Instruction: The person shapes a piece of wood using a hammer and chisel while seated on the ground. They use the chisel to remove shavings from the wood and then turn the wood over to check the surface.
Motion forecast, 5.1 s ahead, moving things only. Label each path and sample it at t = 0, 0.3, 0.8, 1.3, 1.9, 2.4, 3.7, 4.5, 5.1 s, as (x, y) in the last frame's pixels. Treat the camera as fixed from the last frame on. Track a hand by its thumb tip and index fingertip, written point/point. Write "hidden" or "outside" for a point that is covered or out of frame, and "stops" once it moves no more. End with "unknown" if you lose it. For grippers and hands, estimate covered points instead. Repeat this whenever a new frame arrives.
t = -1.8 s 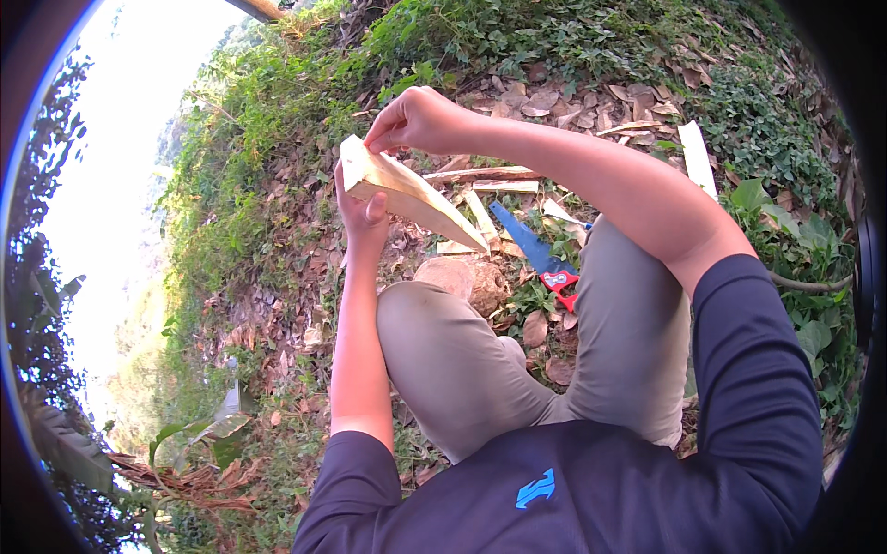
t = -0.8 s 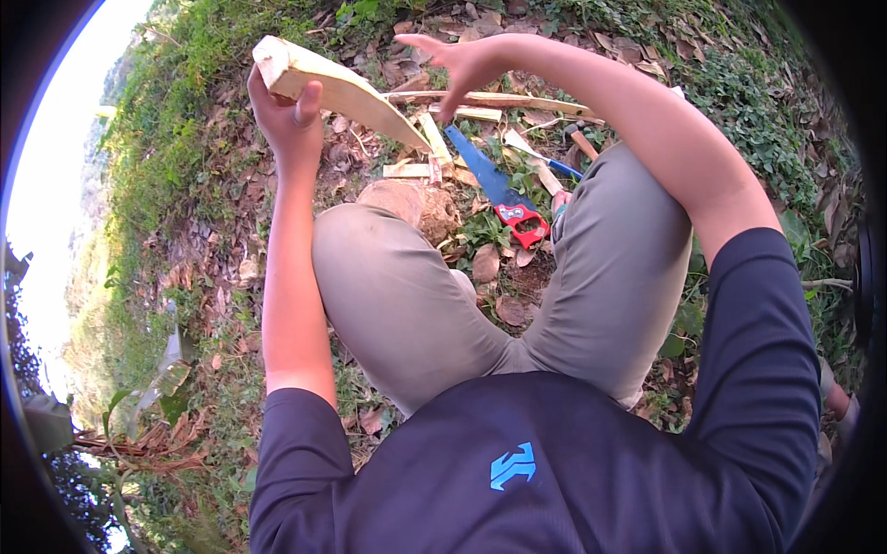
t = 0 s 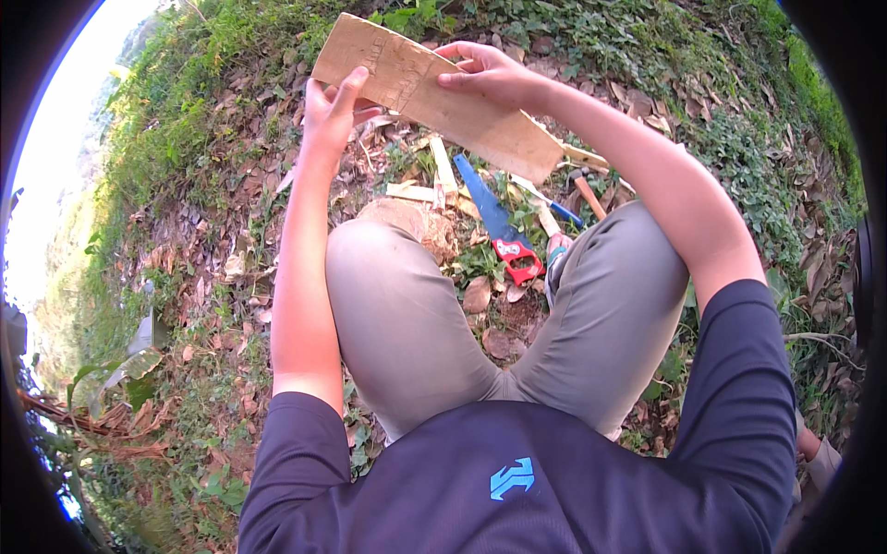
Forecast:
curved pale wooden plank: (437, 100) (418, 99) (420, 107) (416, 103) (417, 107) (430, 101) (413, 110) (357, 100) (381, 116)
left hand: (364, 69)/(345, 70) (382, 65)/(382, 67) (384, 72)/(390, 82) (395, 81)/(382, 91) (386, 75)/(363, 74) (381, 73)/(365, 66) (380, 75)/(363, 80) (362, 87)/(329, 81) (370, 83)/(341, 83)
right hand: (435, 81)/(428, 62) (414, 37)/(405, 55) (414, 56)/(407, 65) (415, 58)/(417, 49) (405, 69)/(413, 40) (420, 49)/(413, 36) (404, 66)/(402, 54) (572, 137)/(549, 125) (411, 129)/(429, 51)

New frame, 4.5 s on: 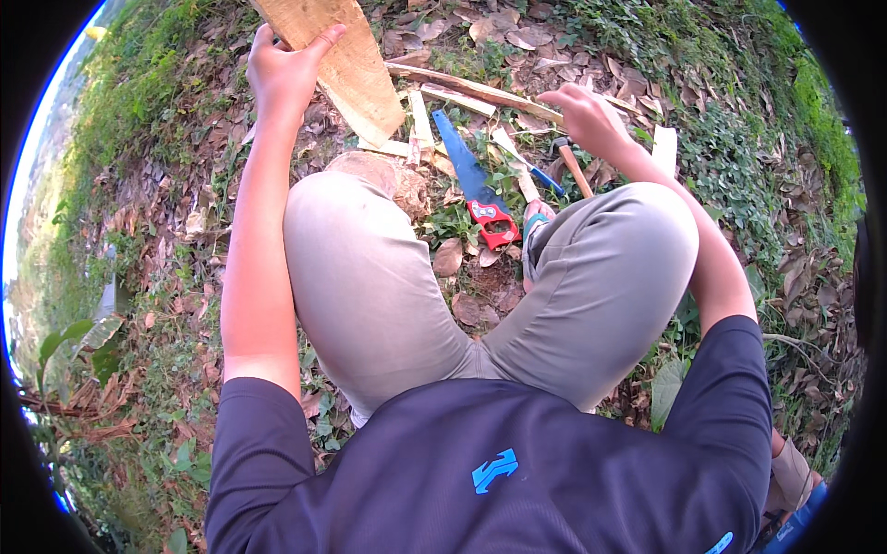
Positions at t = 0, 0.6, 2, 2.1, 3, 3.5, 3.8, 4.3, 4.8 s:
curved pale wooden plank: (333, 44) (358, 62) (410, 59) (412, 61) (418, 62) (415, 62) (399, 34) outside (333, 5)
left hand: (340, 30)/(303, 24) (350, 25)/(316, 26) (348, 20)/(337, 36) (352, 24)/(334, 37) (327, 16)/(329, 37) (302, 21)/(319, 41) outside/(336, 18) outside/(363, 2) (296, 19)/(333, 16)
right hand: (564, 103)/(541, 88) (391, 75)/outside (392, 17)/(378, 42) (389, 19)/(379, 46) (410, 10)/(412, 43) (406, 9)/(409, 41) (371, 28)/(403, 1) (386, 4)/outside (414, 30)/outside

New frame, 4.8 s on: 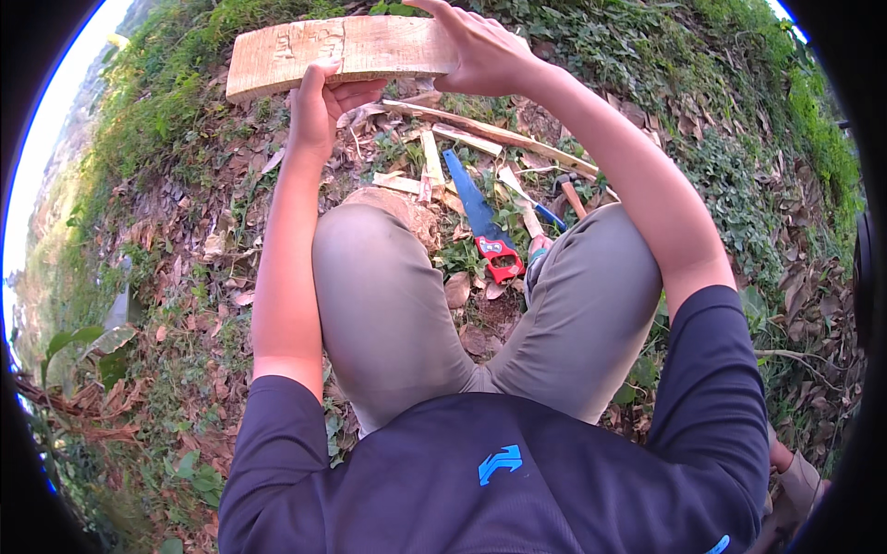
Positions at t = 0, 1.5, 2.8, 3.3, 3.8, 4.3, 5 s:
curved pale wooden plank: (363, 50) (408, 213) (399, 243) (393, 262) (395, 264) (398, 252) (414, 216)
blue-handled chisel: (538, 206) (538, 206) (538, 206) (537, 208) (531, 164) (461, 252) (488, 185)
left hand: (331, 61)/(362, 59) (345, 184)/(348, 193) (343, 191)/(337, 189) (328, 208)/(325, 210) (341, 202)/(339, 203) (343, 204)/(340, 205) (339, 215)/(338, 218)
right hand: (433, 78)/outside (437, 241)/(427, 211) (456, 212)/(463, 226) (546, 219)/(548, 210) (528, 183)/(536, 180) (445, 292)/(468, 272) (465, 214)/(486, 202)

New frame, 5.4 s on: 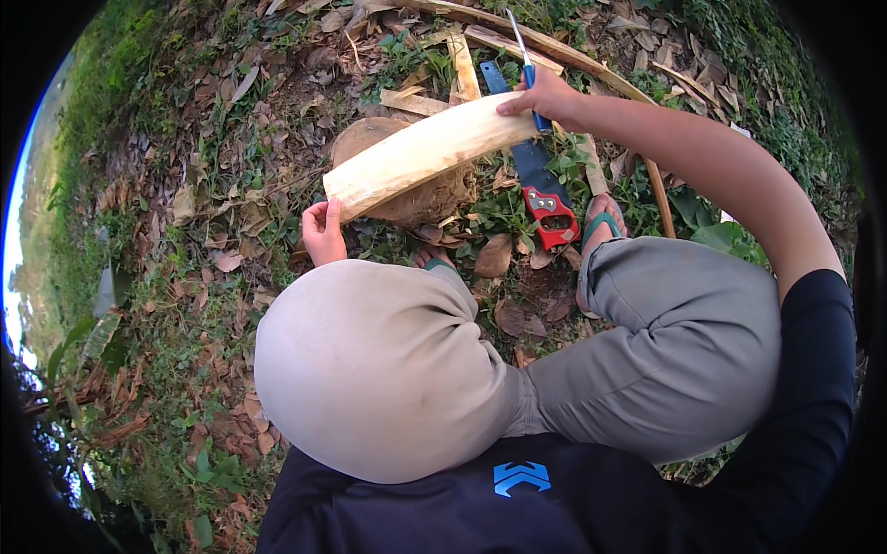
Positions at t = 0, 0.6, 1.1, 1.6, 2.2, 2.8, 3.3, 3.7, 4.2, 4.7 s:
blue-handled chisel: (529, 69) (551, 85) (611, 113) (604, 125) stops
wooden-handled hammer: (658, 190) (658, 190) (658, 190) (658, 190) (658, 190) (658, 190) (658, 190) (700, 170) (686, 154) (628, 137)
left hand: (330, 199)/(329, 203) (334, 180)/(340, 174) (334, 181)/(341, 174) (329, 193)/(339, 188) (336, 189)/(350, 181) (330, 172)/(345, 166) (330, 189)/(328, 184) (303, 212)/(301, 203) (309, 219)/(309, 211) (331, 168)/(334, 167)
right hand: (498, 108)/(519, 90) (523, 93)/(533, 103) (610, 113)/(626, 104) (355, 137)/(368, 121) (340, 148)/(346, 138) (573, 112)/(548, 76) (617, 155)/(619, 150) (638, 164)/(642, 161) (652, 163)/(659, 159) (607, 160)/(626, 155)

